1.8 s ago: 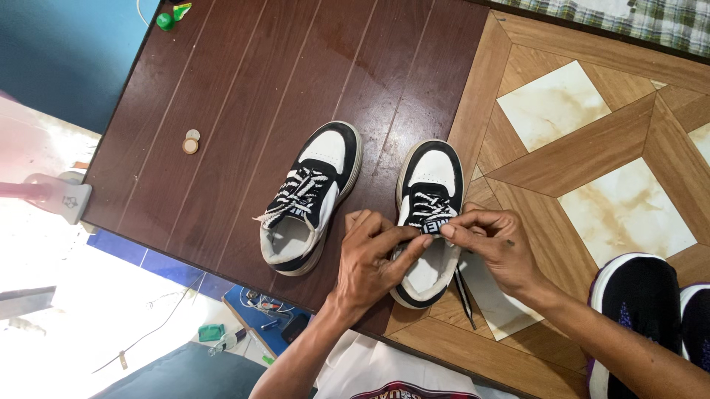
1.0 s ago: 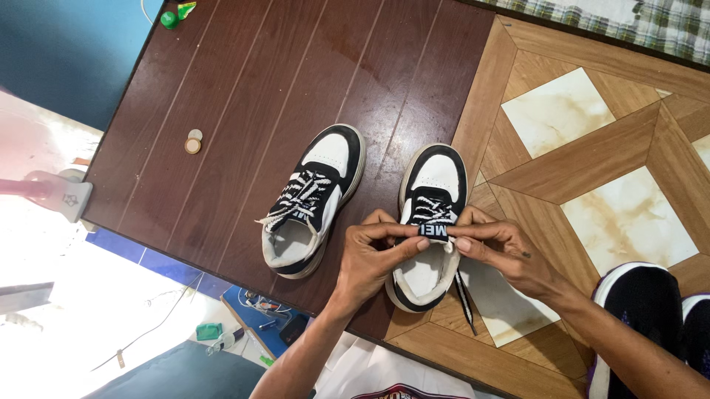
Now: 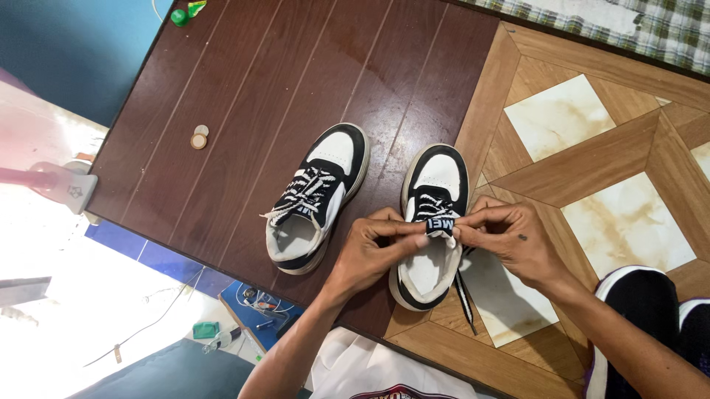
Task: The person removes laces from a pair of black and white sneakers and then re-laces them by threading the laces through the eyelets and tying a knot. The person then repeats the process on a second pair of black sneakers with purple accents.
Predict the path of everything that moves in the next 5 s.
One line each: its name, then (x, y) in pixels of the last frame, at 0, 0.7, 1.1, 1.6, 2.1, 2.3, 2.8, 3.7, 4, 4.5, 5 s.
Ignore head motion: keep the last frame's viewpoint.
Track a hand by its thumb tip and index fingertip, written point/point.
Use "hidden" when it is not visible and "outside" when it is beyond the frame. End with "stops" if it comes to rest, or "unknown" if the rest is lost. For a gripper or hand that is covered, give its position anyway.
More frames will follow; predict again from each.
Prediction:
left hand: (423, 243)/(427, 228) (414, 231)/(422, 225) (417, 240)/(420, 229) (421, 239)/(422, 230) (421, 240)/(424, 228) (421, 240)/(424, 228) (423, 239)/(425, 231) (420, 242)/(418, 237) (405, 239)/(402, 233) (420, 250)/(411, 220) (410, 244)/(409, 229)
right hand: (461, 234)/(455, 226) (451, 238)/(444, 229) (451, 243)/(445, 235) (451, 241)/(443, 228) (452, 239)/(446, 228) (455, 243)/(448, 232) (455, 236)/(449, 227) (461, 242)/(454, 223) (455, 242)/(443, 224) (448, 207)/(441, 203) (428, 255)/(418, 238)

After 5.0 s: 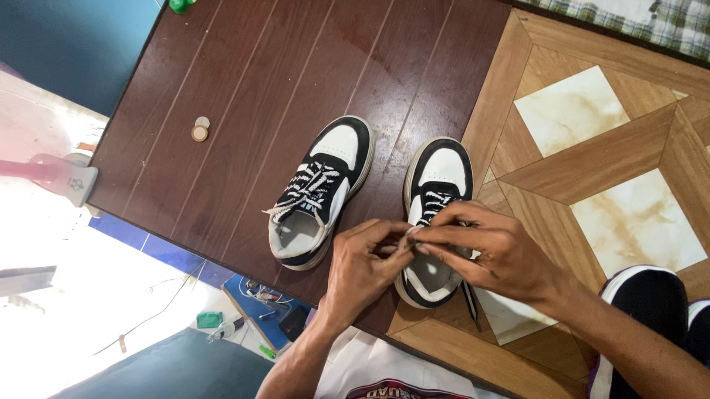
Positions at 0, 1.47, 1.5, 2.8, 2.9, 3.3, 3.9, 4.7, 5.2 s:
black and white striped shoelace: (428, 217) (428, 218) (428, 218) (436, 206) (439, 207) (438, 209) (451, 203) (436, 200) (434, 205)
left hand: (411, 244)/(410, 228) (397, 226)/(400, 223) (390, 225)/(394, 221) (419, 240)/(417, 215) (410, 252)/(414, 211) (348, 207)/(357, 183) (456, 197)/(456, 185) (438, 213)/(433, 195) (423, 222)/(425, 201)
right hand: (429, 256)/(419, 238) (426, 260)/(420, 202) (430, 258)/(421, 200) (445, 250)/(455, 203) (450, 261)/(459, 203) (538, 260)/(524, 240) (462, 201)/(484, 165) (448, 213)/(447, 216) (465, 204)/(454, 203)

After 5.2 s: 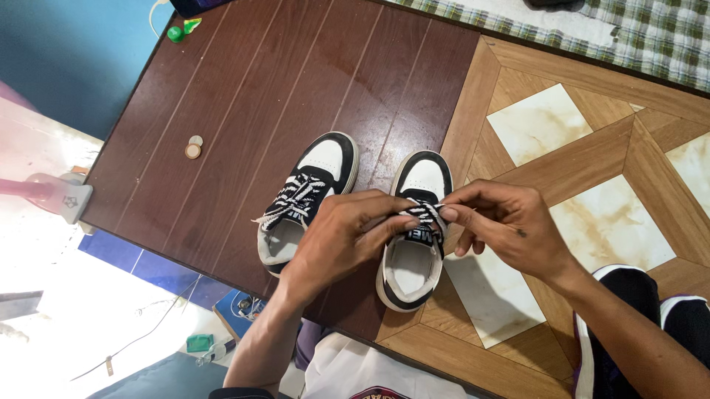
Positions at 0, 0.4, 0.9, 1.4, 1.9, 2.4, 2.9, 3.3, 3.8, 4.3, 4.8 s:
left hand: (413, 230)/(415, 209) (361, 218)/(366, 203) (345, 216)/(361, 179) (400, 252)/(404, 230) (401, 223)/(395, 226) (410, 211)/(422, 217) (422, 225)/(421, 212) (428, 238)/(428, 211) (423, 232)/(429, 209) (424, 227)/(426, 222) (434, 240)/(424, 216)
right hand: (453, 213)/(443, 212) (492, 232)/(487, 229) (486, 256)/(482, 235) (460, 249)/(452, 234) (464, 249)/(462, 250) (449, 228)/(434, 225) (437, 236)/(438, 223) (440, 228)/(449, 229) (442, 231)/(444, 224) (440, 218)/(441, 220) (439, 219)/(435, 225)

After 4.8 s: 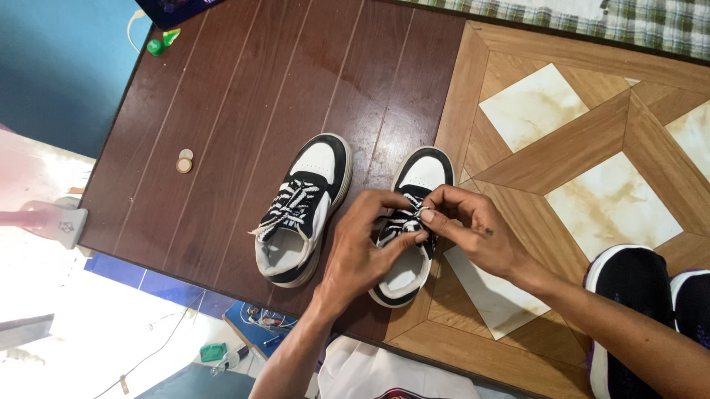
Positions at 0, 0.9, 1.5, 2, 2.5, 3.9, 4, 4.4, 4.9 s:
black and white sneaker: (413, 226) (418, 206) stops
black and white striped shoelace: (412, 216) (413, 216) (462, 192) stops
black sneaker with purple accents: (629, 314) (629, 314) (629, 314) (629, 314) (629, 314) (629, 314) (629, 314) (629, 314) (592, 295)
black shoelace: hidden hidden (676, 332) (601, 306) (659, 330) (487, 260) (484, 255) (481, 243) (528, 284)
left hand: (421, 240)/(409, 216) (412, 294)/(391, 260) (529, 356)/(535, 336) (616, 392)/(654, 360) (680, 362)/outside (588, 319)/(643, 310) (590, 306)/(638, 298) (592, 276)/(632, 267) (600, 233)/(606, 220)
right hand: (425, 218)/(423, 223) (435, 216)/(425, 207) outside (628, 366)/(631, 355) (690, 369)/(699, 357) (616, 277)/(614, 260) (621, 273)/(621, 250) (636, 285)/(651, 235) (606, 287)/(619, 269)

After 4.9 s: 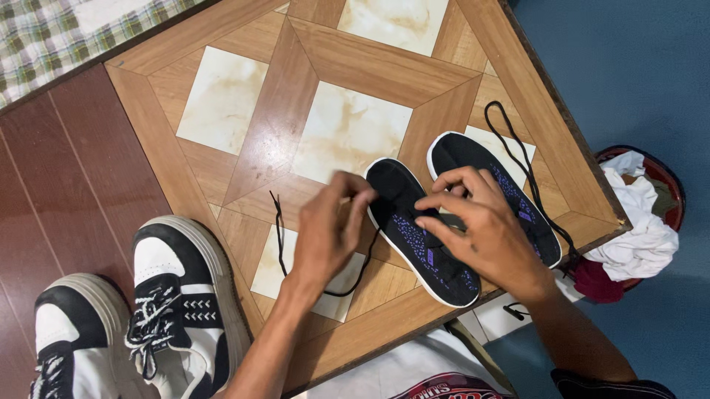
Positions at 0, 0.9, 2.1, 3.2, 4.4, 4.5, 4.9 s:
black shoelace: (357, 279) (361, 283) (365, 286) (366, 286) (357, 205) (356, 205) (351, 203)
left hand: (376, 194)/(372, 180) (374, 211)/(392, 190) (394, 219)/(401, 208) (401, 208)/(400, 196) (302, 202)/(296, 188) (293, 209)/(284, 194) (287, 199)/(282, 201)
right hand: (420, 225)/(419, 203) (412, 235)/(416, 204) (412, 232)/(416, 205) (418, 220)/(415, 207) (474, 379)/(465, 370) (444, 380)/(438, 370) (435, 221)/(435, 198)

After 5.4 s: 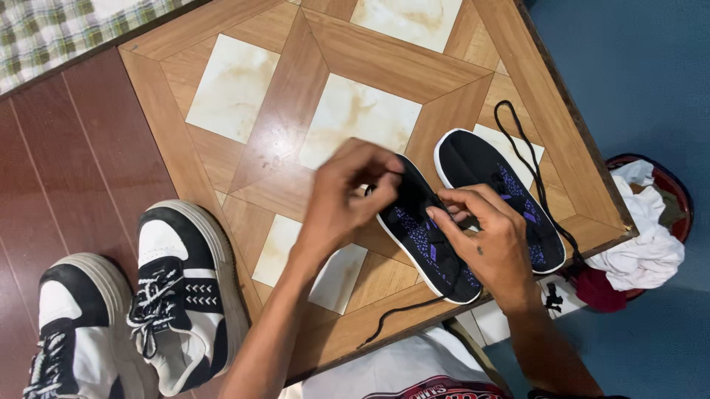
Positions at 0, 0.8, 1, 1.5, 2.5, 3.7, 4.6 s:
black shoelace: (406, 205) (431, 198) (430, 197) (443, 204) hidden (435, 197) (440, 186)
left hand: (387, 176)/(392, 164) (420, 179)/(420, 170) (423, 182)/(420, 172) (420, 181)/(425, 172) (394, 257)/(397, 230) (429, 215)/(419, 195) (432, 200)/(427, 193)
right hand: (434, 213)/(442, 190) (437, 211)/(441, 193) (436, 211)/(441, 194) (455, 205)/(456, 200) unknown

